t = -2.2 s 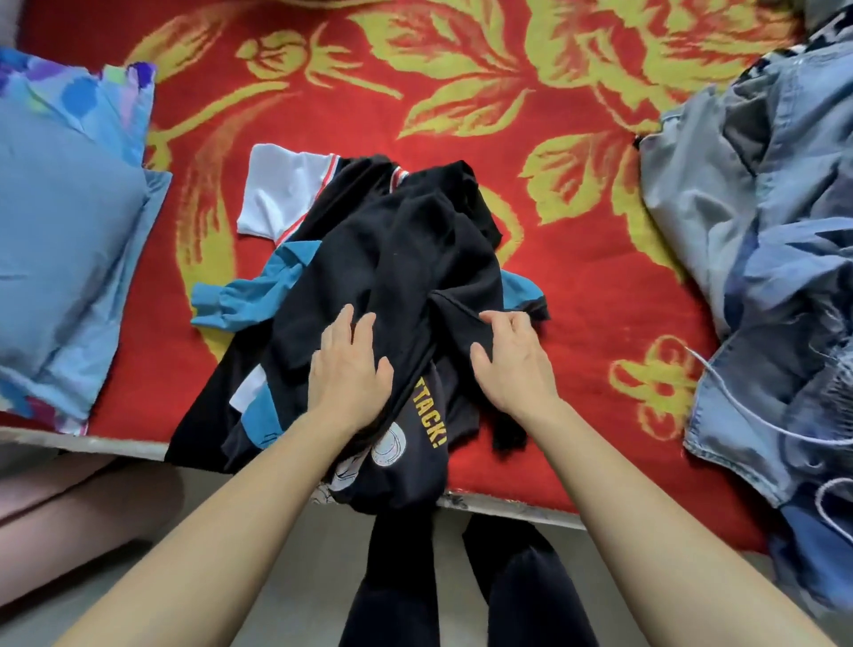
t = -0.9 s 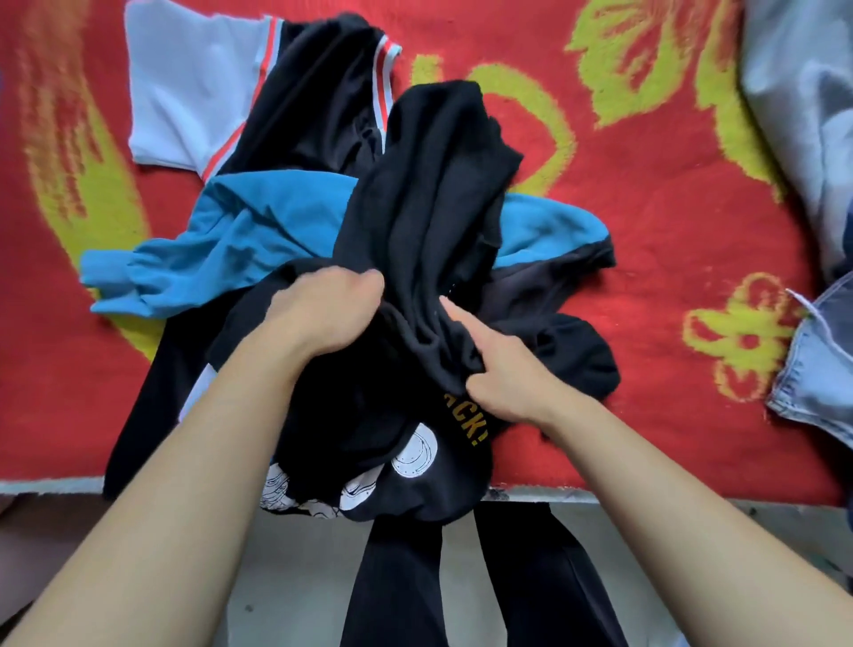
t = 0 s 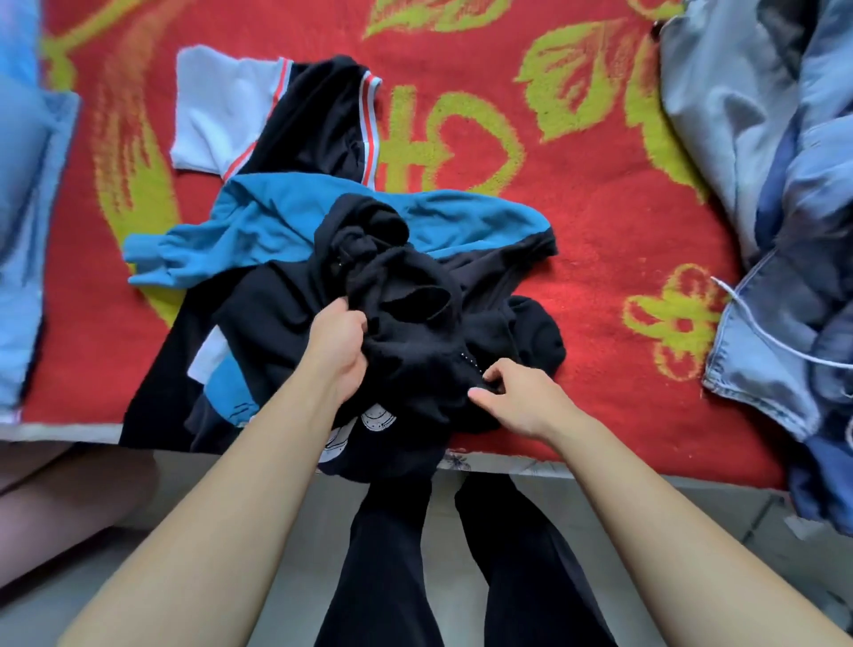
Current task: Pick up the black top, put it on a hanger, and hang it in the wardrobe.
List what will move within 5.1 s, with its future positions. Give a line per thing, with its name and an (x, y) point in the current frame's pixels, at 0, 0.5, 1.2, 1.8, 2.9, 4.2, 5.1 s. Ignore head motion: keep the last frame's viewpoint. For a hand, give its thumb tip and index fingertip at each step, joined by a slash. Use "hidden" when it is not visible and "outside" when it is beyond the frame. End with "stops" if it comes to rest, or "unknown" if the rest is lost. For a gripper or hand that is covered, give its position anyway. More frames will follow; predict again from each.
black top: (400, 327) (209, 644) hidden hidden hidden hidden hidden
left hand: (368, 339)/(384, 300) outside/(82, 584) unknown
right hand: (472, 390)/(486, 386) (235, 524)/(303, 385) unknown

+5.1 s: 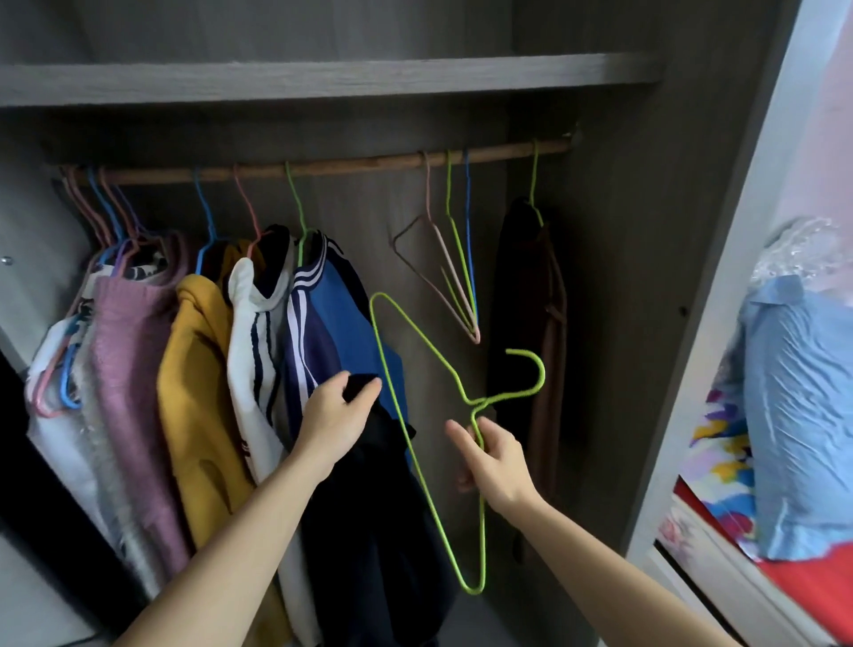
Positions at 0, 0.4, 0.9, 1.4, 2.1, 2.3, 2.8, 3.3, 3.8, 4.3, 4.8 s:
black top: (373, 520) (407, 550) (413, 559) (443, 556) (479, 574) (487, 578) (490, 529) (473, 513) (470, 550) (476, 519) (509, 556)
lime green hanger: (446, 420) (503, 456) (534, 490) (626, 515) (581, 555) (567, 547) (574, 532) (564, 472) (552, 470) (544, 418) (590, 460)
left hand: (378, 379)/(369, 396) (388, 430)/(390, 422) (405, 419)/(403, 424) (421, 422)/(421, 413) (479, 429)/(484, 431) (486, 446)/(489, 444) (486, 436)/(492, 418) (466, 382)/(445, 415) (497, 397)/(472, 429) (512, 413)/(482, 408) (488, 443)/(479, 435)
right hand: (449, 424)/(477, 457) (507, 430)/(528, 478) (524, 468)/(520, 486) (573, 469)/(577, 492) (542, 486)/(535, 512) (530, 481)/(522, 491) (555, 467)/(533, 473) (586, 426)/(576, 470) (571, 441)/(564, 448) (584, 459)/(585, 440) (574, 388)/(562, 403)

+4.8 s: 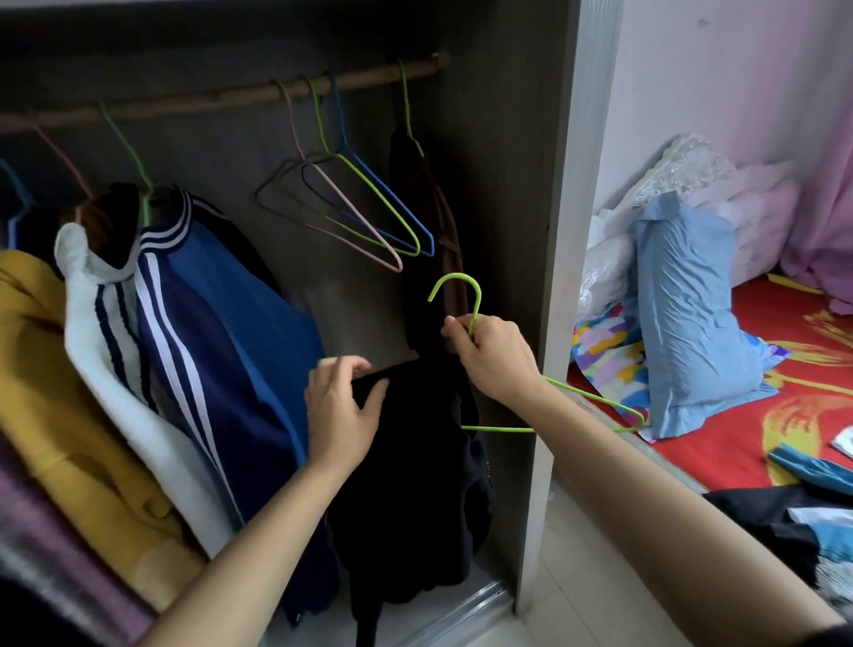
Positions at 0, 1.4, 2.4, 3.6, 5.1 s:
black top: (407, 480) (391, 443) (376, 429) (394, 426) (408, 429)
lime green hanger: (473, 380) (484, 364) (428, 329) (366, 331) (425, 328)
left hand: (379, 382)/(369, 376) (377, 293)/(376, 304) (368, 311)/(381, 309) (328, 324)/(324, 341) (336, 304)/(344, 304)
right hand: (449, 316)/(445, 333) (466, 294)/(447, 317) (419, 410)/(424, 391) (491, 368)/(498, 378) (452, 337)/(442, 332)

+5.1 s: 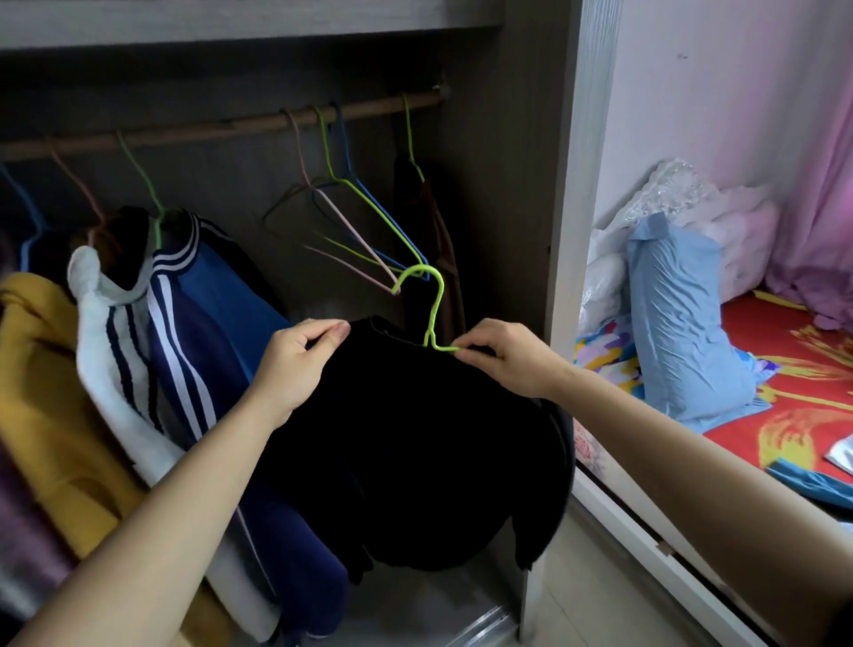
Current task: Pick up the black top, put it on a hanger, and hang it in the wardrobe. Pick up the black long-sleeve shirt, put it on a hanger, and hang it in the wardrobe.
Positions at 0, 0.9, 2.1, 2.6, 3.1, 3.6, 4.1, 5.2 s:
black top: (420, 447) (425, 414) (291, 339) stops
lime green hanger: (433, 347) (376, 292) (236, 181) (240, 188) stops
left hand: (346, 324)/(354, 324) (307, 336)/(320, 327) (166, 214)/(135, 139) (190, 279)/(175, 238) (260, 450)/(246, 408) (714, 558)/(684, 480) outside outside
right hand: (459, 355)/(449, 350) (411, 291)/(407, 294) (245, 211)/(250, 207) (261, 267)/(268, 257) (357, 465)/(372, 421) outside outside outside

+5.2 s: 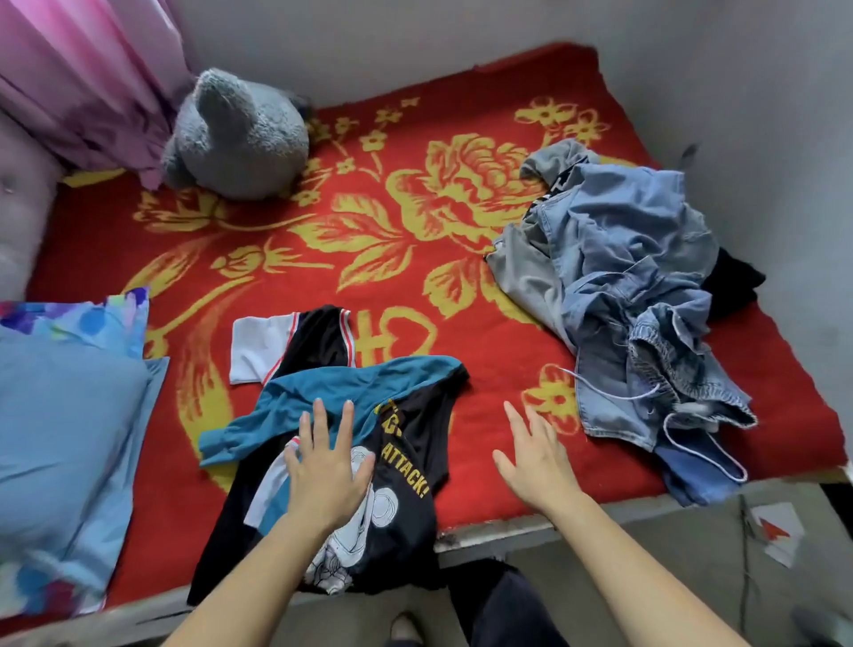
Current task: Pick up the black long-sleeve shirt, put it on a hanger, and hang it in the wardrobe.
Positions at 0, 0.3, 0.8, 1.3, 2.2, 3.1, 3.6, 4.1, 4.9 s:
black printed shirt with blue long sleeves: (373, 454) (373, 454) (379, 455) (355, 453) (316, 425) outside hidden hidden hidden
left hand: (371, 449)/(343, 401) (415, 403)/(397, 372) (430, 375)/(435, 365) (333, 405)/(339, 389) (133, 584)/(138, 567) unknown
right hand: (498, 448)/(511, 399) (462, 434)/(473, 414) (425, 455)/(443, 456) (436, 417)/(441, 419) (361, 459)/(372, 469) outside unknown

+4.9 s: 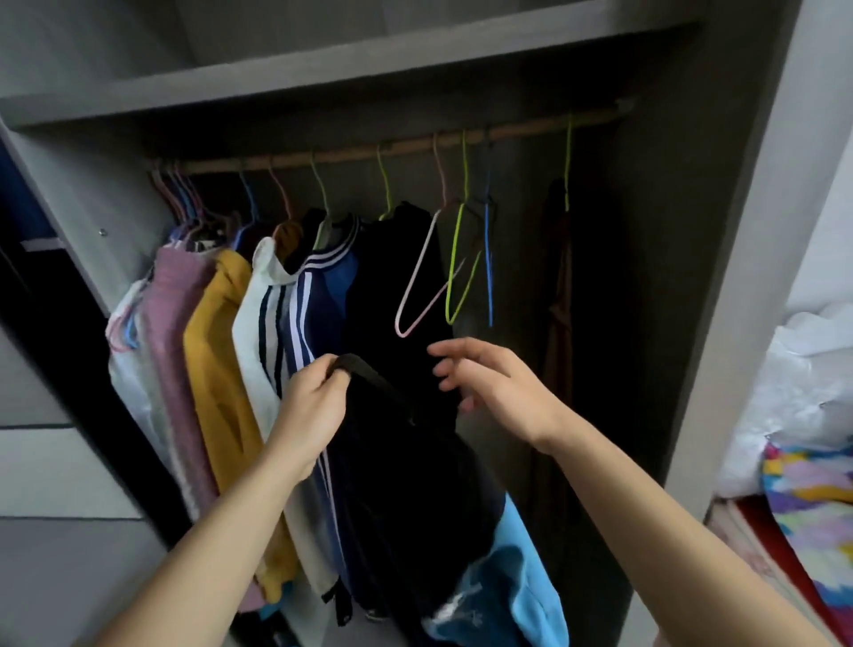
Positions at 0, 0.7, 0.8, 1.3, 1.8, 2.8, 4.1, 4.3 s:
black printed shirt with blue long sleeves: (440, 520) (340, 445) (342, 449) (386, 499) (448, 577) (395, 562) (453, 545) (443, 570)
pale pink hanger: (429, 267) (414, 230) (409, 230) (456, 348) (503, 448) (543, 562) (582, 586) (581, 547)
left hand: (345, 365)/(373, 367) (361, 358)/(377, 341) (359, 359)/(374, 341) (398, 356)/(409, 352) (464, 402)/(487, 399) (434, 407)/(430, 408) (483, 346)/(481, 345) (499, 375)/(500, 378)
right hand: (447, 372)/(425, 356) (427, 258)/(426, 258) (427, 257)/(424, 255) (504, 438)/(493, 471) (530, 468)/(539, 447) (539, 507)/(525, 543) (570, 488)/(550, 527) (572, 440)/(547, 463)

